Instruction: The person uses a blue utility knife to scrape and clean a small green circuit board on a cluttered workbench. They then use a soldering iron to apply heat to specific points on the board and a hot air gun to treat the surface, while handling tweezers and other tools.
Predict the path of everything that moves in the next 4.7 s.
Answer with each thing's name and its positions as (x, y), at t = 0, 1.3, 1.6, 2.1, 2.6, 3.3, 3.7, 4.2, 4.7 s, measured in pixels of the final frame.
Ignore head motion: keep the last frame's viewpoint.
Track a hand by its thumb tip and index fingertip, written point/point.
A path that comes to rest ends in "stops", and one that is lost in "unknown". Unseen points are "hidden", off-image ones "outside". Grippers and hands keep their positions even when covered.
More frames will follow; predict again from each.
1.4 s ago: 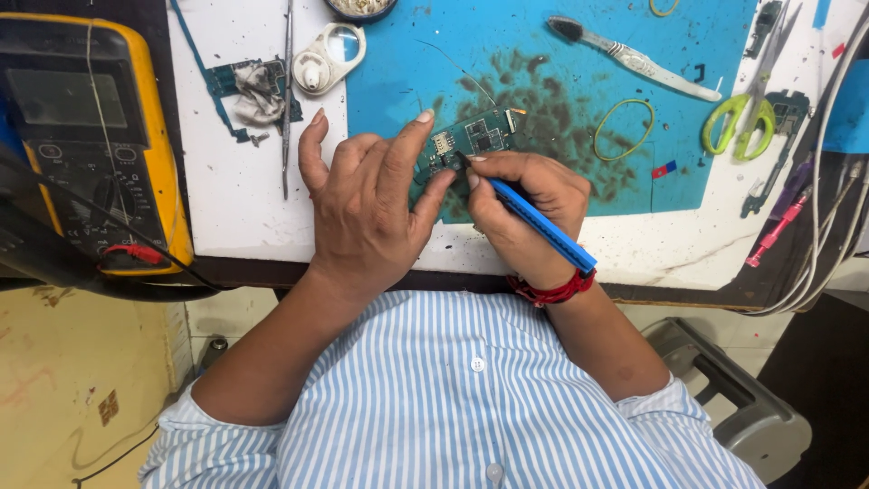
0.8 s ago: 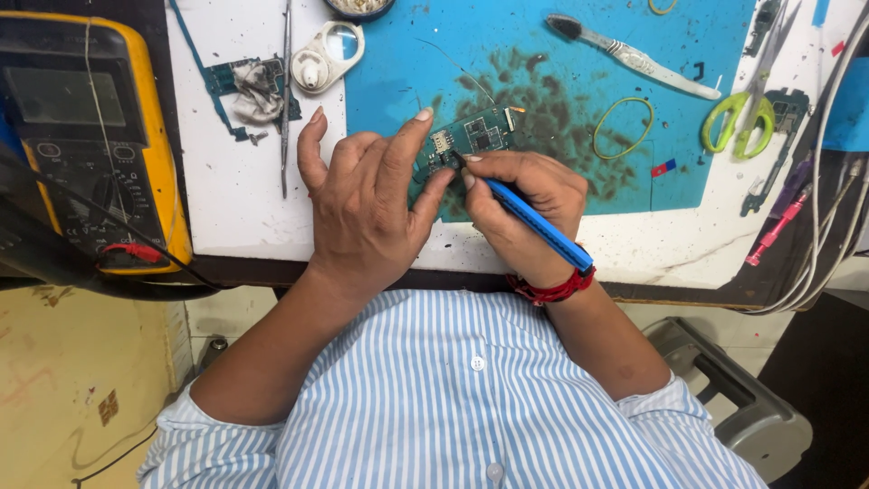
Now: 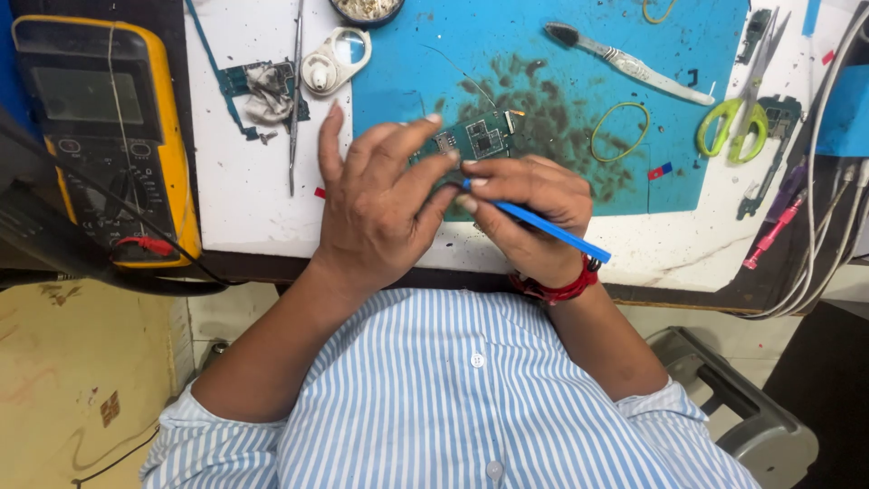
blue utility knife: (532, 219) (548, 195) (547, 196) (548, 196) (550, 193) (545, 195) (545, 196) (550, 194) (553, 194)
left hand: (457, 189)/(447, 157) (456, 178)/(435, 135) stops
right hand: (470, 200)/(479, 187) (502, 168)/(504, 156) stops

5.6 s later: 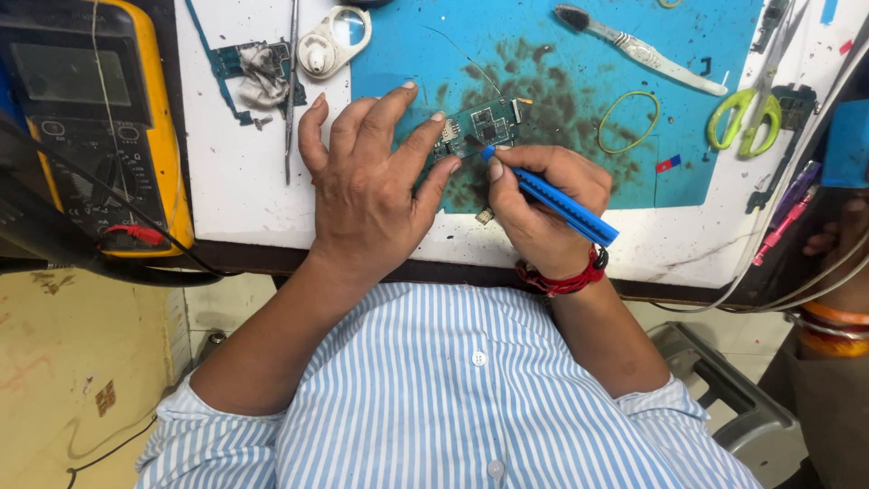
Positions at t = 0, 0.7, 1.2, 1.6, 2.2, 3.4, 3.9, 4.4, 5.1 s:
blue utility knife: (546, 192) (544, 194) (513, 231) (500, 224) (498, 224) (513, 222) (626, 59) (624, 69) (624, 69)
left hand: (457, 167)/(434, 123) (458, 168)/(434, 124) (454, 171)/(432, 126) (452, 172)/(433, 126) (451, 170)/(434, 127) (450, 170)/(431, 129) (449, 187)/(418, 162) outside (547, 486)/(600, 404)
right hand: (500, 163)/(505, 151) (501, 165)/(506, 155) (484, 210)/(495, 187) (479, 211)/(480, 184) (477, 211)/(478, 183) (492, 202)/(498, 181) (546, 171)/(634, 128) (542, 198)/(581, 174) (652, 179)/(663, 149)

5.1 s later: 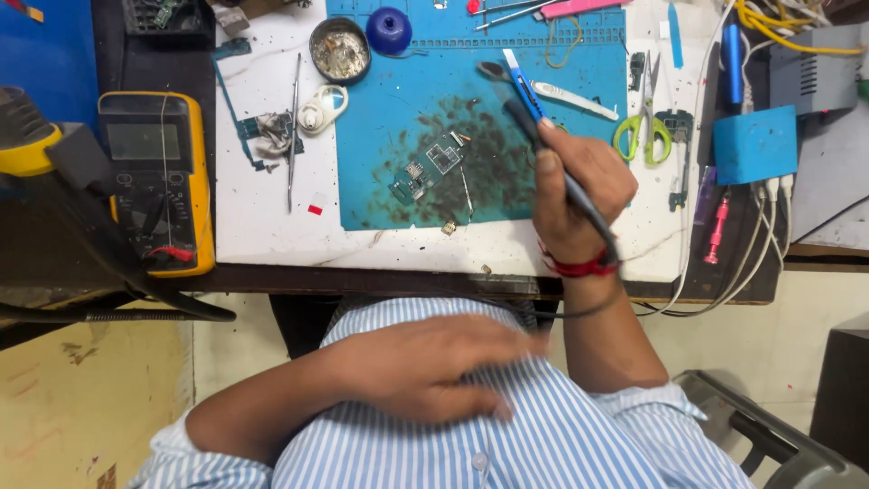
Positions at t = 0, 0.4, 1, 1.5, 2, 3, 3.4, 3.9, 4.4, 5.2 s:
dark corded soldering iron: (562, 171) (542, 193) (509, 220) (486, 224) stops
left hand: (499, 402)/(534, 327) (405, 181)/(387, 141) (406, 179)/(392, 133) stops
right hand: (541, 148)/(543, 126) (525, 182)/(529, 166) (475, 191)/(483, 179) (441, 194)/(455, 184) stops

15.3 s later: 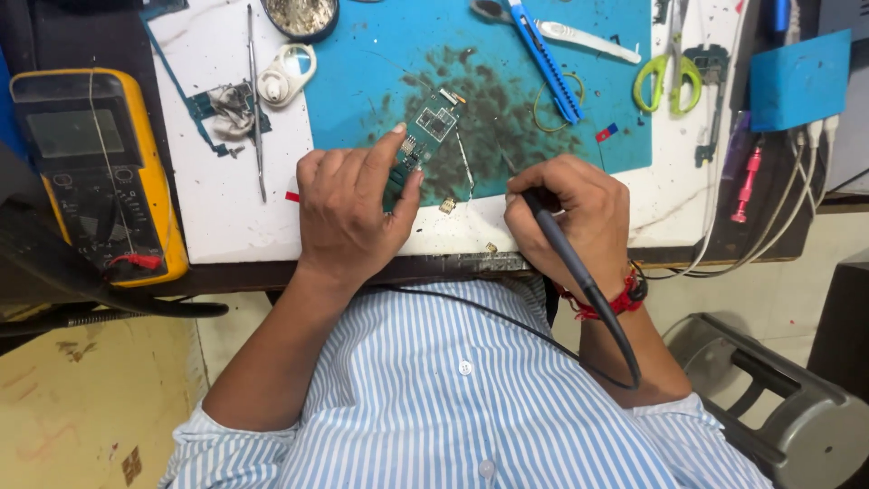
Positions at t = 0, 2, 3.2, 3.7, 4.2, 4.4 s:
dark corded soldering iron: (562, 246) (537, 204) (532, 207) (534, 202) (534, 208) (541, 202)
left hand: (414, 176)/(396, 128) (420, 177)/(405, 151) stops
right hand: (521, 190)/(525, 183) (486, 166)/(496, 156) (479, 171)/(489, 159) (480, 166)/(490, 155) (483, 172)/(493, 161) (490, 167)/(501, 157)

